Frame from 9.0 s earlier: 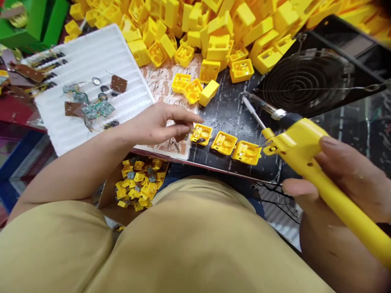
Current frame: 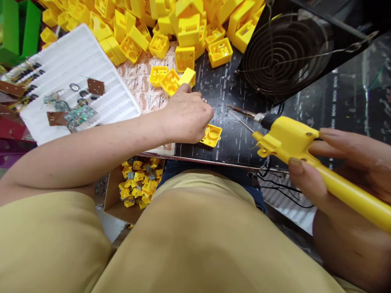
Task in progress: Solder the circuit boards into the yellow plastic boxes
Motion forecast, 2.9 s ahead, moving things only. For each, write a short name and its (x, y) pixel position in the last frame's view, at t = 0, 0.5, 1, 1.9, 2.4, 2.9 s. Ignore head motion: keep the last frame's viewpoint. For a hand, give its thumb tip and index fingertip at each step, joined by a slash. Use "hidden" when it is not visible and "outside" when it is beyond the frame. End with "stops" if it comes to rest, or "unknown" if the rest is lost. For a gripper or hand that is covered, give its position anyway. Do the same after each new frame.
yellow soldering gun: hidden hidden hidden (243, 108) (247, 111) (225, 108)
yellow plastic box: (159, 77) (159, 77) (163, 88) (171, 110) (173, 119) (174, 127)
yellow plastic box: (171, 82) (171, 82) (172, 86) (197, 131) (205, 130) (202, 137)
yellow plastic box: (187, 78) (187, 78) (186, 82) (224, 134) (223, 136) (216, 141)
left hand: (201, 125)/(201, 125) (190, 154)/(198, 136) (185, 103)/(186, 67) (210, 147)/(205, 108) (178, 131)/(181, 100) (172, 129)/(165, 106)

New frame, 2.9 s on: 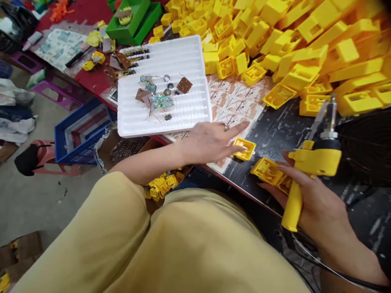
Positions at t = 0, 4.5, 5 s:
yellow soldering gun: (318, 160) hidden (305, 204)
yellow plastic box: (244, 149) (253, 166) (253, 166)
yellow plastic box: (266, 171) (289, 178) (289, 178)
yellow plastic box: (286, 184) hidden (328, 194)
left hand: (240, 149)/(238, 124) (246, 152)/(243, 154) (247, 152)/(242, 155)

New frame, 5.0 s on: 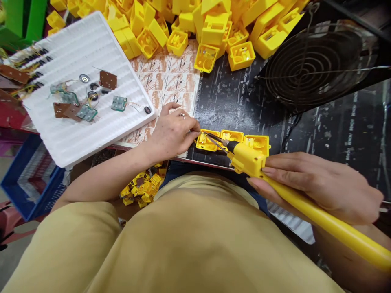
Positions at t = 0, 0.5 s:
yellow soldering gun: (249, 159) (257, 156)
right hand: (249, 178)/(256, 175) (265, 179)/(271, 178)

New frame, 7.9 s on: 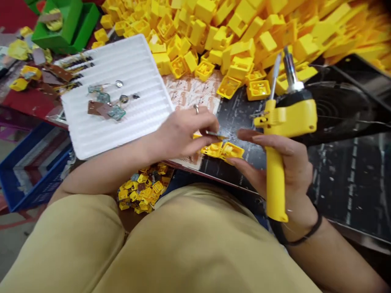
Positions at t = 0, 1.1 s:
brown wired circuit board: (211, 134) (188, 128)
left hand: (218, 136)/(212, 135) (218, 148)/(217, 149)

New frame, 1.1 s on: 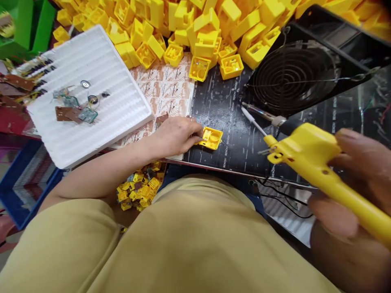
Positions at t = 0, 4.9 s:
left hand: (198, 136)/(197, 138) (254, 44)/(265, 42)

